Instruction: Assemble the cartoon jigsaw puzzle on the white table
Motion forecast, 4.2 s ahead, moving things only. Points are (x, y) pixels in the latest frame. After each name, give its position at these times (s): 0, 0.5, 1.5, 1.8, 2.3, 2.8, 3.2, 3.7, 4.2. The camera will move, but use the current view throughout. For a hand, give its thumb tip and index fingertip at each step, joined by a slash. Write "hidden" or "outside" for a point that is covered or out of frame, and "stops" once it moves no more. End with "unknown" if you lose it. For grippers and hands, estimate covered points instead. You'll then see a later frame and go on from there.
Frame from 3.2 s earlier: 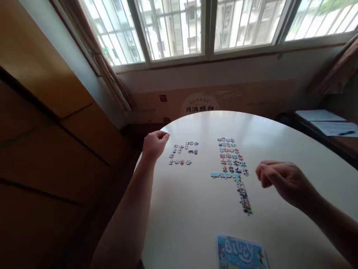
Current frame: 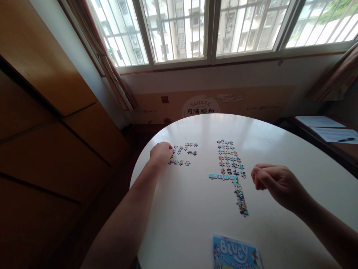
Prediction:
small dark-patterned jigsaw piece: (186, 149) (186, 149) (185, 152) (183, 151) (185, 154) (183, 152) (185, 156) (220, 165) (237, 182)
left hand: (172, 151)/(172, 152) (183, 150)/(184, 148) (184, 154)/(185, 154) (184, 155)/(182, 155) (185, 157)/(186, 156) (183, 155)/(183, 157) (182, 155)/(183, 155) (214, 163)/(215, 164) (234, 180)/(232, 176)
right hand: (254, 171)/(263, 193) (254, 171)/(263, 193) (254, 171)/(262, 193) (253, 170)/(261, 192) (253, 172)/(260, 193) (251, 174)/(260, 194) (251, 174)/(259, 194) (249, 178)/(244, 177) (244, 187)/(240, 189)

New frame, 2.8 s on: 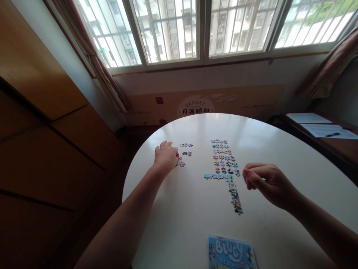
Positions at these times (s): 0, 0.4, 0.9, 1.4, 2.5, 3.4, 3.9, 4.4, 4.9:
small dark-patterned jigsaw piece: (178, 154) (180, 157) (213, 166) (230, 181) (245, 210) (242, 210) stops
left hand: (178, 157)/(178, 158) (177, 157)/(178, 157) (208, 163)/(209, 165) (228, 180)/(226, 176) (231, 192)/(228, 195) (232, 204)/(244, 209) (232, 202)/(242, 208) (227, 200)/(241, 208) (227, 200)/(241, 209)
right hand: (244, 173)/(253, 193) (244, 173)/(253, 193) (242, 177)/(237, 176) (238, 187)/(234, 188) (254, 222)/(250, 220) (253, 219)/(247, 217) (254, 219)/(246, 217) (252, 219)/(245, 217) (251, 219)/(243, 216)

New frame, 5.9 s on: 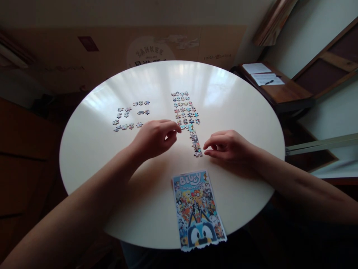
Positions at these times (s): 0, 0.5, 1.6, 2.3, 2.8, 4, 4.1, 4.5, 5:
left hand: (172, 134)/(179, 134) (163, 134)/(164, 129) (165, 132)/(165, 130) (165, 131)/(166, 128) (163, 124)/(157, 129) (97, 100)/(98, 106) (90, 98)/(94, 104) (100, 108)/(104, 106) (103, 122)/(105, 122)
right hand: (207, 154)/(205, 152) (206, 156)/(213, 153) (203, 157)/(210, 155) (202, 157)/(210, 154) (209, 133)/(224, 140) (213, 110)/(213, 124) (213, 112)/(213, 126) (218, 114)/(216, 126) (219, 119)/(219, 130)

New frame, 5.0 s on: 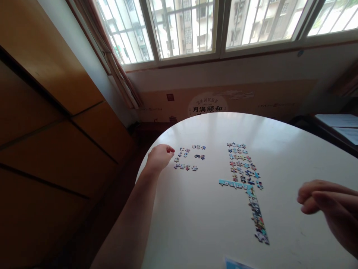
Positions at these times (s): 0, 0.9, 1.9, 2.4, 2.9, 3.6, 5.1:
small blue-and-white jigsaw piece: (176, 167) (176, 167) (188, 157) (256, 201) (252, 194) (251, 195) (173, 163)
left hand: (172, 154)/(173, 154) (174, 170)/(174, 171) (191, 162)/(185, 160) (258, 204)/(248, 197) (253, 190)/(243, 195) (251, 189)/(241, 195) (174, 164)/(171, 166)
right hand: (311, 201)/(310, 215) (304, 202)/(304, 217) (300, 203)/(302, 222) (266, 212)/(262, 208) (259, 199)/(258, 198) (259, 202)/(256, 198) (267, 203)/(259, 200)

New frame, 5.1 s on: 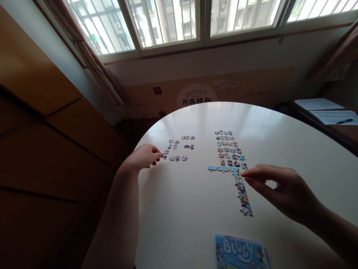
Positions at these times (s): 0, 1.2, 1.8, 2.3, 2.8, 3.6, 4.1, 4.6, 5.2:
left hand: (162, 158)/(160, 160) (160, 136)/(156, 143) (150, 134)/(141, 143) (153, 133)/(144, 145) unknown
right hand: (248, 182)/(242, 180) (256, 178)/(252, 175) (258, 176)/(255, 173) (260, 168)/(256, 166) (267, 153)/(264, 153) (269, 158)/(257, 146) (272, 173)/(277, 175) (268, 186)/(277, 195) (265, 187)/(275, 194)

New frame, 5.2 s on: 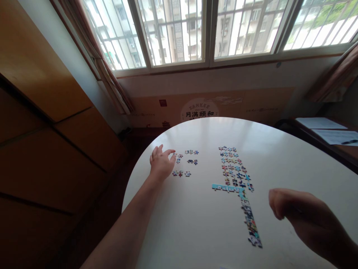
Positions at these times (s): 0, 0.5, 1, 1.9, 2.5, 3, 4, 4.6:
small multicolored jigsaw piece: (180, 156) (181, 158) (182, 158) (184, 155) (236, 189) (247, 204) (249, 202) (260, 245)
left hand: (173, 156)/(174, 153) (182, 159)/(184, 158) (185, 160)/(183, 159) (183, 154)/(183, 156) (232, 189)/(233, 189) (243, 200)/(243, 200) (236, 200)/(240, 195) (220, 182)/(227, 183)
right hand: (276, 213)/(288, 224) (277, 212)/(290, 226) (280, 207)/(292, 226) (283, 206)/(289, 223) (263, 212)/(256, 205) (252, 218)/(248, 213) (258, 214)/(250, 209) (273, 262)/(263, 253)

